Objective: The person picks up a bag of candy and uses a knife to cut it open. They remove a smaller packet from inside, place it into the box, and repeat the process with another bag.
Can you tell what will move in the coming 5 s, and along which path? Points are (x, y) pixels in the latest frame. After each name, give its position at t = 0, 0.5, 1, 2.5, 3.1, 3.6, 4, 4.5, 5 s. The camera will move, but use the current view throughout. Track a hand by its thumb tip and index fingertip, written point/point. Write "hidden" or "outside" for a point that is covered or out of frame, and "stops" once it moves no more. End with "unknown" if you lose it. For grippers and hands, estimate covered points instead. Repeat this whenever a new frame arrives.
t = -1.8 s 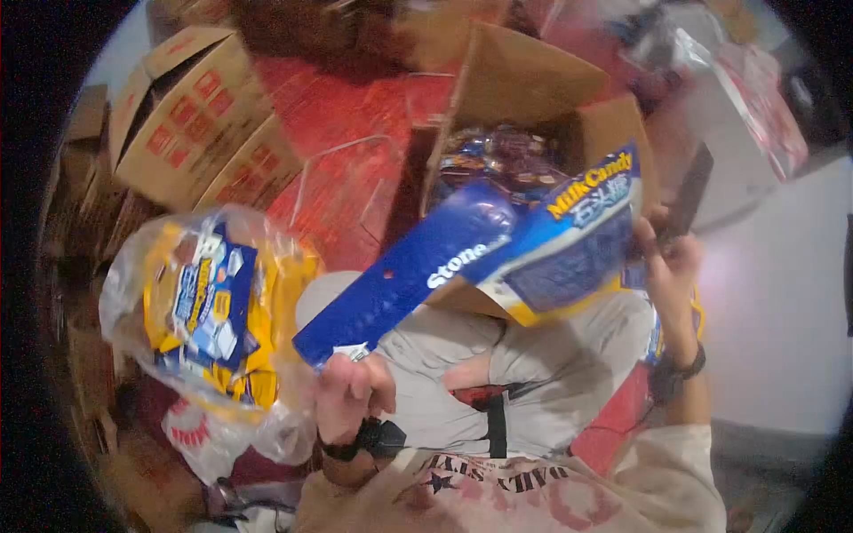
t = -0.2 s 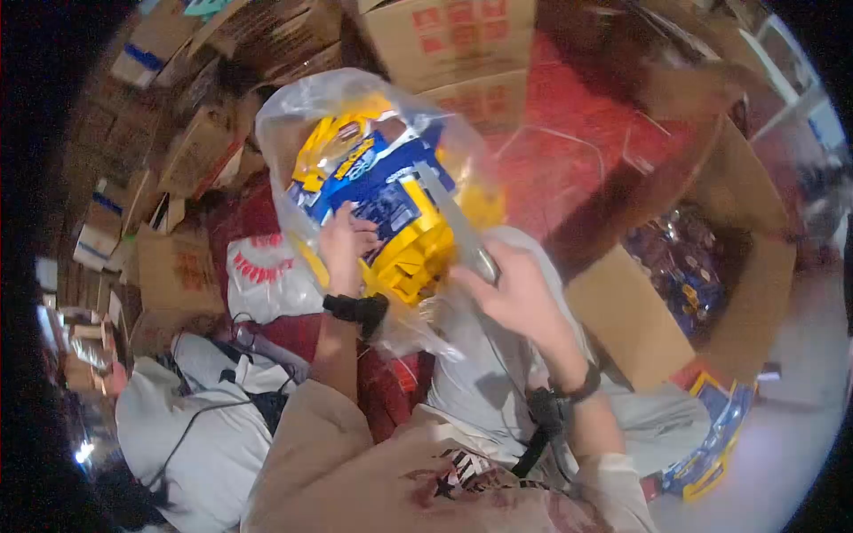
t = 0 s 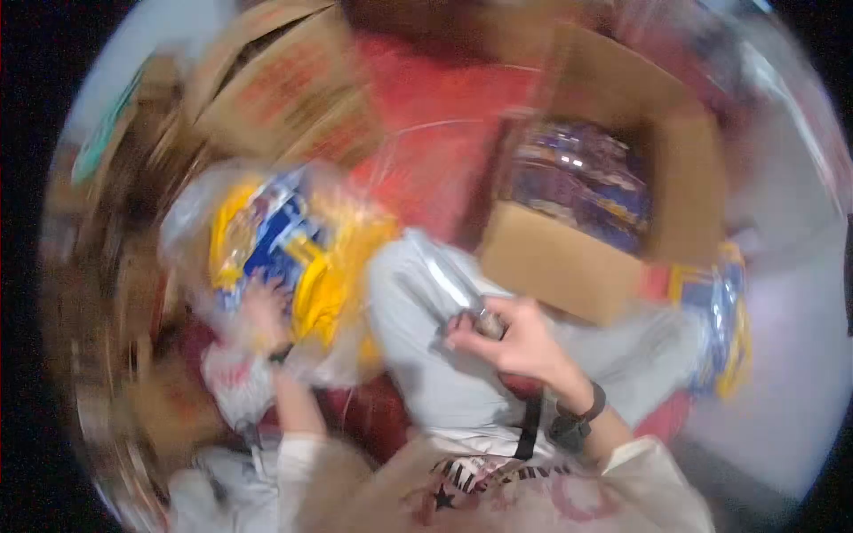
knife with wooden handle: (460, 296) (646, 383) (708, 411) (736, 343) (648, 268) (619, 260) (608, 254) (608, 256) (599, 267)
blue and yellow milk candy bag: (283, 253) (311, 255) stops
blue and yellow milk candy bag: (698, 313) (698, 313) (700, 358) (620, 342) (559, 248) (585, 254) (589, 268) (595, 281) (587, 286)

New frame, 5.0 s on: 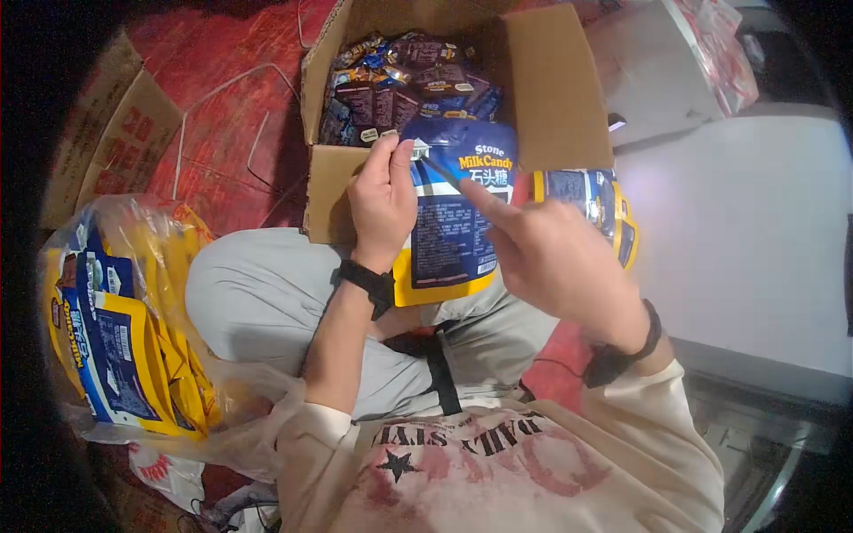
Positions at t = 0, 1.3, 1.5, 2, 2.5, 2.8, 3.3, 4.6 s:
knife with wooden handle: (469, 191) (483, 201) (481, 203) (467, 203) (479, 215) (477, 206) (550, 216) (476, 280)
blue and yellow milk candy bag: (450, 211) (447, 213) (447, 213) (447, 215) (446, 214) (448, 213) (467, 237) (428, 243)
left hand: (408, 146)/(407, 142) (399, 146)/(401, 149) (400, 146)/(403, 148) (400, 148)/(403, 145) (399, 147)/(402, 146) (404, 147)/(406, 143) (450, 185)/(447, 172) (393, 222)/(375, 190)
right hand: (502, 235)/(472, 185) (508, 237)/(483, 187) (506, 237)/(478, 189) (503, 244)/(470, 198) (513, 261)/(490, 211) (506, 245)/(479, 194) (591, 235)/(539, 193) (494, 316)/(484, 310)

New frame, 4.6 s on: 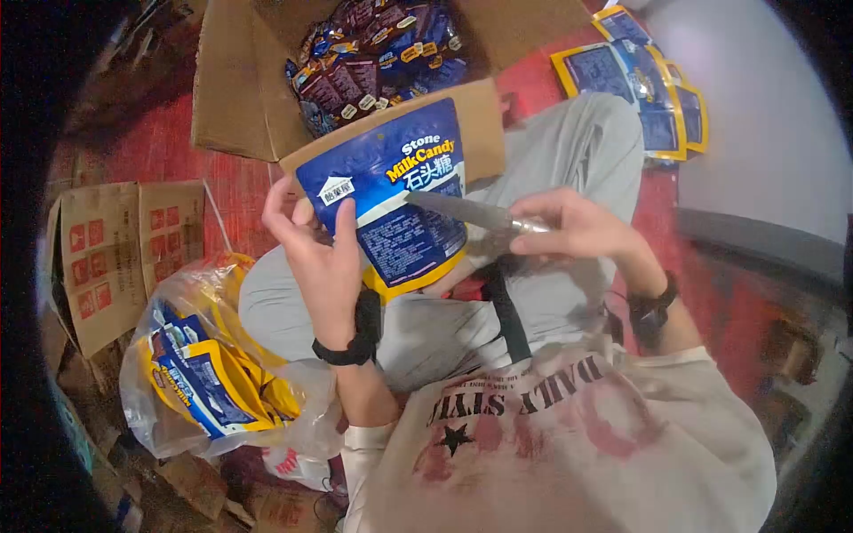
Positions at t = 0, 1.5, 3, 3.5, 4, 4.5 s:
knife with wooden handle: (480, 215) (513, 230) (476, 229) (469, 213) (431, 231) (412, 233)
blue and yellow milk candy bag: (397, 200) (432, 189) (408, 192) (408, 190) (408, 197) (409, 205)
left hand: (349, 198)/(318, 180) (383, 194)/(380, 157) (349, 197)/(332, 173) (360, 229)/(362, 200) (362, 187)/(340, 171) (353, 185)/(356, 196)
right hand: (510, 250)/(505, 244) (541, 304)/(556, 278) (479, 254)/(486, 255) (453, 239)/(466, 231) (432, 249)/(438, 238) (407, 243)/(420, 234)

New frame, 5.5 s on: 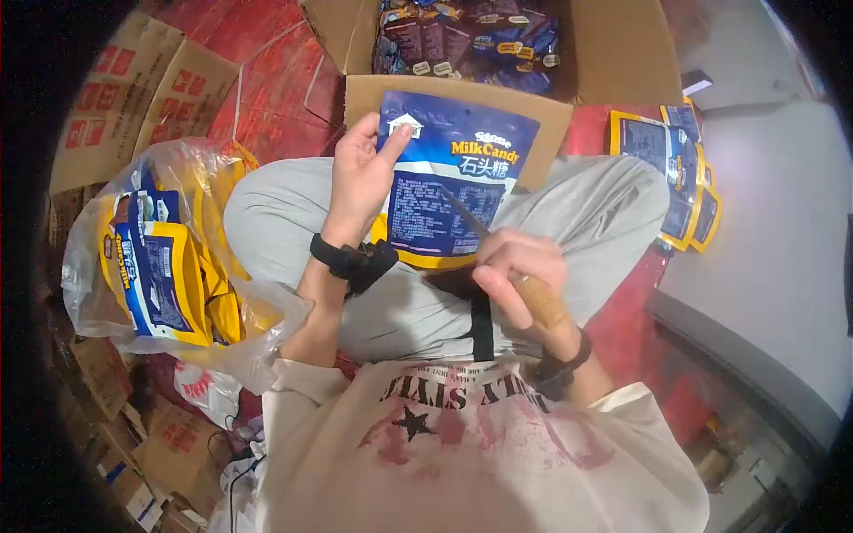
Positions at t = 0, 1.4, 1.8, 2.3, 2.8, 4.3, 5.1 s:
knife with wooden handle: (486, 237) (482, 250) (494, 328) (504, 327) (541, 246) (551, 205) (525, 192)
blue and yellow milk candy bag: (446, 181) (457, 195) (455, 194) (466, 202) (474, 208) (474, 205) (472, 214)
left hand: (410, 128)/(414, 124) (422, 136)/(425, 143) (421, 134)/(422, 138) (451, 157)/(438, 148) (454, 167)/(427, 122) (437, 204)/(445, 188) (438, 198)/(457, 190)
right hand: (475, 271)/(495, 282) (465, 289)/(485, 297) (462, 323)/(480, 327) (464, 333)/(483, 326) (533, 262)/(548, 263) (588, 194)/(563, 208) (531, 166)/(526, 192)

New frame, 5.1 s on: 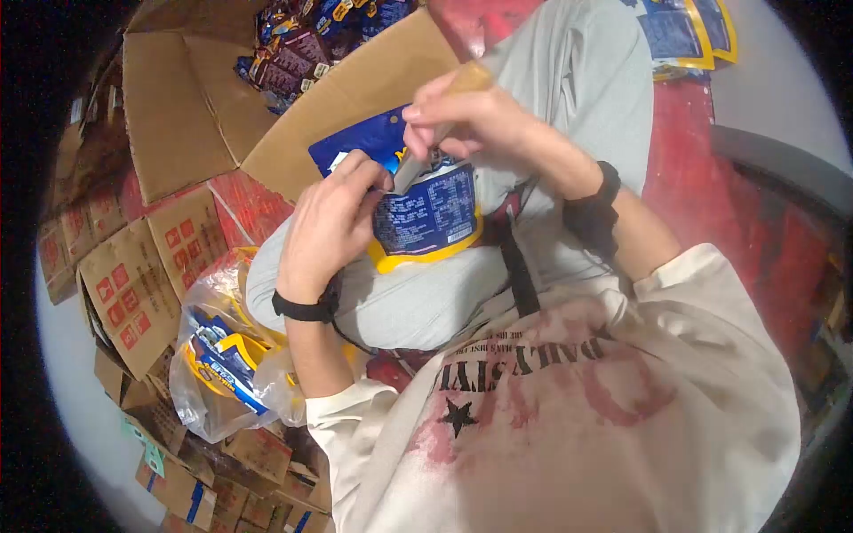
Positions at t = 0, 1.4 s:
knife with wooden handle: (426, 144) (424, 193)
blue and yellow milk candy bag: (411, 189) (396, 177)
left hand: (369, 199)/(377, 182) (352, 203)/(351, 193)
right hand: (409, 115)/(431, 140) (432, 187)/(434, 206)

